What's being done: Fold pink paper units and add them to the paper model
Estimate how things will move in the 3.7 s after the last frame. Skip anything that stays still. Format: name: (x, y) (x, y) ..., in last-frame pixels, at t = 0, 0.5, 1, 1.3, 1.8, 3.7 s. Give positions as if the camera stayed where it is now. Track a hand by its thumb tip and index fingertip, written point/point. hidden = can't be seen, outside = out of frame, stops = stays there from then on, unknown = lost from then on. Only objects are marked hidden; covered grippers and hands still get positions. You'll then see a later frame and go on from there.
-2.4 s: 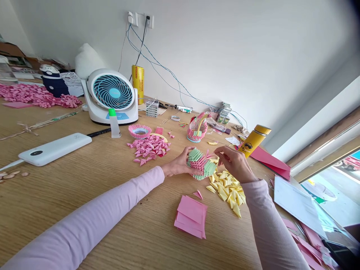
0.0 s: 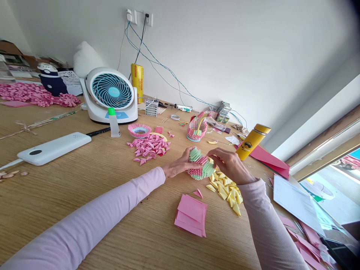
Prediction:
folded pink paper unit: (207, 157) (205, 171) (202, 184) stops
right hand: (212, 156)/(208, 159) (222, 156)/(219, 157) (209, 160)/(206, 160) (202, 155)/(199, 151) (204, 152)/(202, 152) unknown

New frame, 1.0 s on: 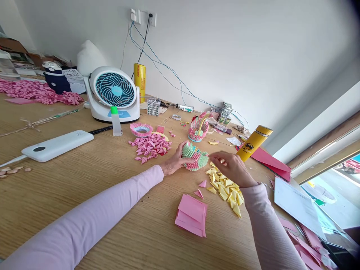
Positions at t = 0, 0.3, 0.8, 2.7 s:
left hand: (196, 160)/(191, 142) (194, 158)/(188, 142) (198, 166)/(196, 154) (199, 167)/(196, 153)
right hand: (210, 161)/(207, 161) (204, 155)/(201, 151) (205, 152)/(203, 153) unknown

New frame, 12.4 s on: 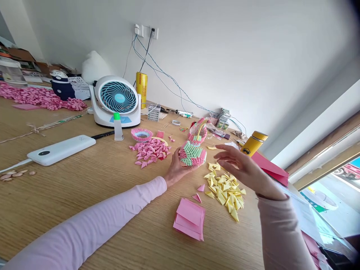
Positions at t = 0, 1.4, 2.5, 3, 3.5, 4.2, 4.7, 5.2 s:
green and pink origami basket model: (192, 154) (198, 161) (195, 159) hidden hidden (192, 163) (195, 167) (195, 167)
folded pink paper unit: (201, 188) (201, 188) (201, 188) (201, 188) (201, 188) (205, 168) (203, 161) (206, 156)
left hand: (198, 166)/(186, 148) (195, 163)/(195, 158) (198, 170)/(191, 152) unknown
right hand: (221, 163)/(215, 148) (225, 162)/(216, 164) unknown

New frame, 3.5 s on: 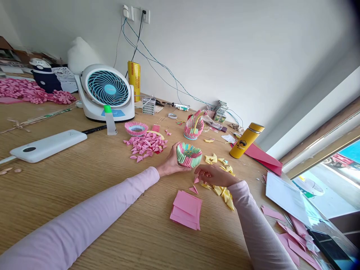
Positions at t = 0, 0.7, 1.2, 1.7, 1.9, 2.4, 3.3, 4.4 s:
folded pink paper unit: (197, 180) (200, 160) (199, 153) (201, 148) (201, 148) (193, 155) (191, 156) (189, 155)
right hand: (201, 177)/(196, 178) (203, 159)/(201, 159) (202, 154)/(200, 152) (206, 148)/(203, 143) (204, 148)/(201, 145) (196, 154)/(194, 152) (192, 156)/(191, 155) (191, 157)/(190, 156)

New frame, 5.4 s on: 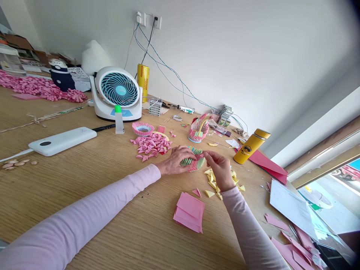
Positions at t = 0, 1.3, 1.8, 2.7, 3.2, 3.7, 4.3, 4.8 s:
folded pink paper unit: (200, 156) (195, 186) stops
left hand: (193, 166)/(196, 162) (195, 168)/(185, 143) (197, 176)/(190, 149) (201, 174)/(193, 150) (197, 168)/(186, 145) (195, 171)/(178, 143) (193, 174)/(186, 149) unknown
right hand: (205, 154)/(201, 153) (200, 157)/(199, 161) (200, 162)/(201, 164) (204, 156)/(202, 162) (204, 155)/(200, 153) (195, 164)/(196, 152) (197, 170)/(198, 154) (198, 165)/(198, 153)

